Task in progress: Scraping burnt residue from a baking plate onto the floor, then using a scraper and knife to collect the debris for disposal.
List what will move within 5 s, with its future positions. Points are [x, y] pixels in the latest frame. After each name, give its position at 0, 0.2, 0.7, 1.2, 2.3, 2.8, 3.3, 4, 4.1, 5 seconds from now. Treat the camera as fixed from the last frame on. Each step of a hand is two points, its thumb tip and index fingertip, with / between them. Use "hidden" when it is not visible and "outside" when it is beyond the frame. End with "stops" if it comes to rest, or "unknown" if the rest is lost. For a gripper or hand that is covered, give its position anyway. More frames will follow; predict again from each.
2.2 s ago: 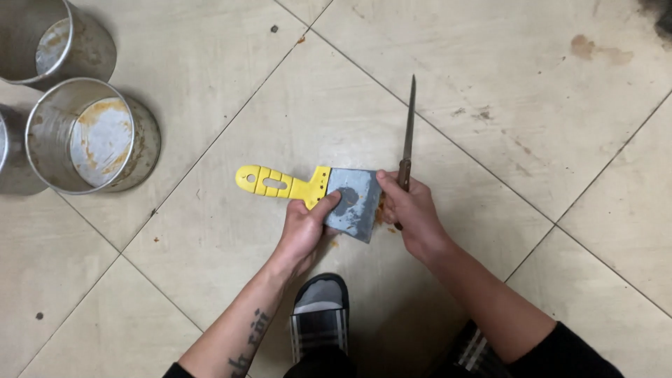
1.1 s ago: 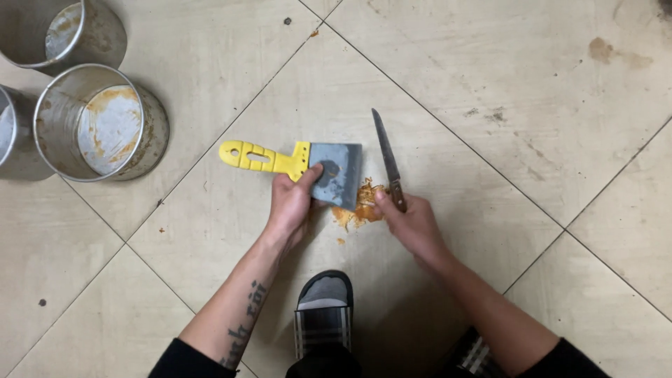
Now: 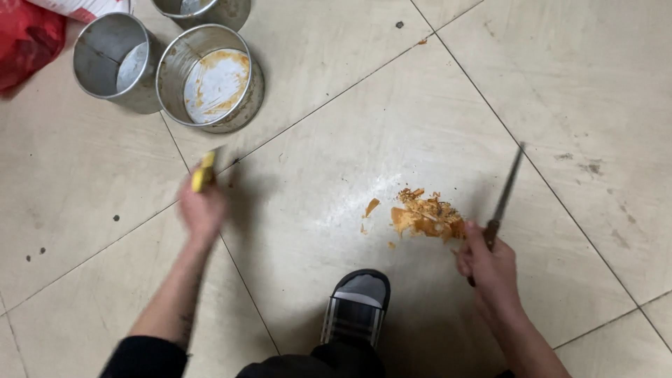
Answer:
yellow-handled metal scraper: [207, 168] [182, 175] [317, 131] [424, 199] [418, 20] [444, 140] outside [455, 198] [518, 140] [445, 149]
wooden-handled knife: [499, 213] [496, 216] [512, 235] [521, 240] [553, 275] [561, 272] [579, 290] [585, 283] [585, 287] [495, 267]
left hand: [214, 183]/[213, 168] [185, 190]/[178, 175] [317, 143]/[318, 121] [411, 194]/[431, 172] [399, 34]/[415, 11] [446, 146]/[459, 130] outside [445, 198]/[488, 197] [509, 148]/[534, 142] [428, 155]/[456, 147]
right hand: [466, 223]/[472, 251] [466, 231]/[462, 231] [487, 241]/[492, 265] [500, 243]/[497, 267] [525, 277]/[520, 291] [533, 275]/[524, 289] [545, 294]/[546, 293] [552, 289]/[543, 298] [553, 290]/[544, 298] [485, 297]/[494, 276]

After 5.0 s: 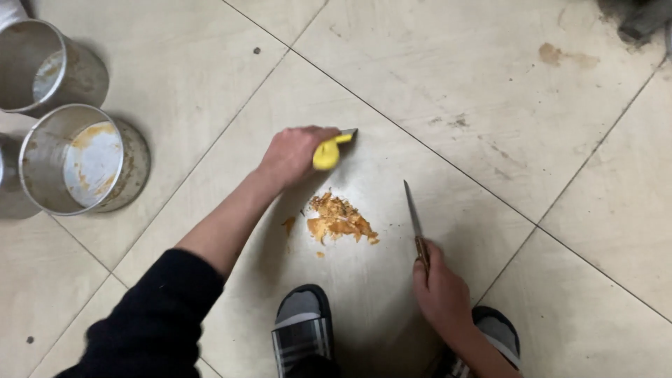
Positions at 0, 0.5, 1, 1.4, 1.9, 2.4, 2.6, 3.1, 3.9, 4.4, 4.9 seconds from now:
yellow-handled metal scraper: [333, 145] [273, 193] [254, 234] [326, 224] [223, 275] [310, 249] [320, 243] [311, 240] outside outside outside
wooden-handled knife: [418, 233] [397, 244] [397, 241] [406, 236] [387, 245] [366, 251] [372, 251] [378, 237] [551, 245] [537, 245] [524, 245]
large clump of orange burnt residue: [338, 219] [338, 219] [338, 219] [352, 227] [342, 240] [352, 239] [358, 237] [348, 234] outside outside hidden
left hand: [320, 156]/[342, 140] [272, 211]/[279, 183] [245, 251]/[242, 219] [311, 233]/[310, 212] [240, 273]/[247, 293] [325, 252]/[336, 265] [334, 244]/[330, 266] [327, 239]/[334, 253] outside outside outside
right hand: [417, 263]/[421, 241] [397, 282]/[406, 248] [397, 277]/[406, 241] [403, 276]/[413, 238] [390, 284]/[397, 247] [370, 288]/[374, 254] [371, 288]/[378, 253] [382, 278]/[389, 242] [549, 273]/[559, 270] unknown

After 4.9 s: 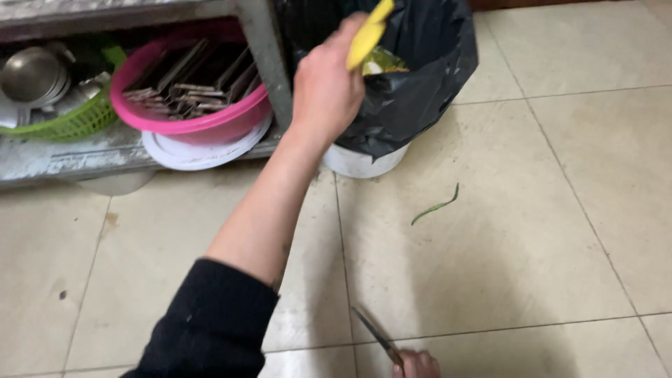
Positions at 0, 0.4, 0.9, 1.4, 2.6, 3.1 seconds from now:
yellow-handled metal scraper: [374, 26] [272, 219] outside outside outside outside
wooden-handled knife: [384, 342] [387, 339] [390, 324] [387, 332] outside outside
left hand: [350, 64]/[367, 20] [249, 234]/[272, 196] outside/[302, 369] outside outside outside
right hand: [396, 363]/[398, 351] [397, 362]/[402, 352] [398, 350]/[405, 343] [395, 359]/[402, 353] outside outside

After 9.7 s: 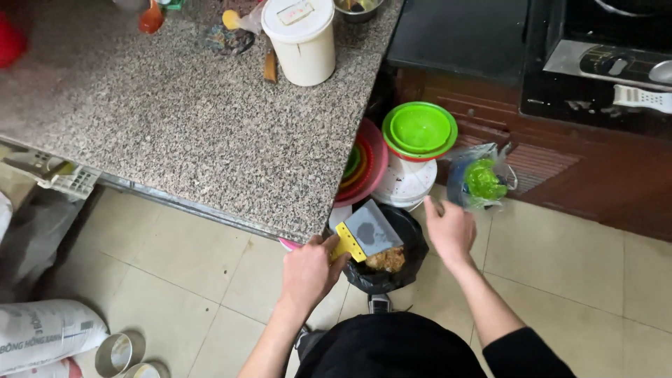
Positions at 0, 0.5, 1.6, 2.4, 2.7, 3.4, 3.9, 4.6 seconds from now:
yellow-handled metal scraper: [349, 243] [319, 237] [242, 247] [234, 193] [232, 177] stops
wooden-handled knife: [436, 202] [419, 190] [278, 174] [278, 174] [278, 174] [323, 195] [360, 212] [343, 250]
left hand: [348, 258]/[338, 242] [323, 250]/[313, 235] [261, 251]/[276, 262] [249, 204]/[248, 203] [249, 196]/[242, 184] [308, 193]/[306, 185] [345, 238]/[342, 231] [331, 268]/[324, 268]
right hand: [420, 200]/[431, 210] [411, 201]/[420, 212] [344, 199]/[349, 219] [407, 208]/[400, 215] [414, 204]/[406, 220] [386, 216]/[380, 217] [354, 214]/[353, 225] [364, 227]/[368, 237]

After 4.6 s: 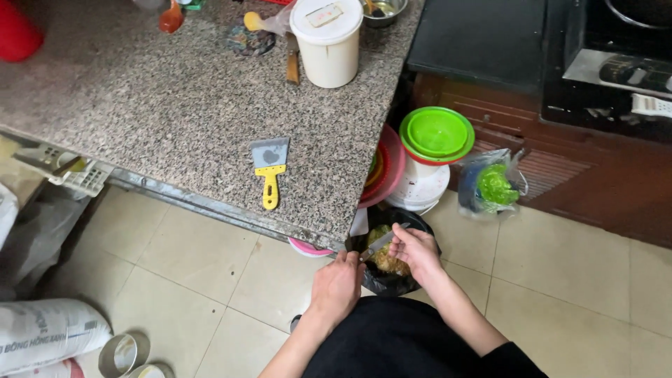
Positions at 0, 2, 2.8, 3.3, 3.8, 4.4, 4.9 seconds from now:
yellow-handled metal scraper: [270, 171] [214, 235] [44, 322] [21, 207] [87, 158] [65, 160] [65, 160]
wooden-handled knife: [375, 247] [210, 225] [49, 325] [16, 207] [38, 181] [58, 158] [58, 158]
left hand: [363, 265]/[356, 265] [223, 248]/[215, 248] [66, 323]/[72, 330] [29, 225]/[28, 225] [84, 167]/[84, 164] [47, 184]/[45, 182] outside
right hand: [393, 225]/[397, 235] [347, 208]/[344, 216] [82, 185]/[95, 196] [30, 138]/[30, 124] [36, 143]/[34, 122] [45, 142]/[45, 123] [67, 137]/[80, 128]

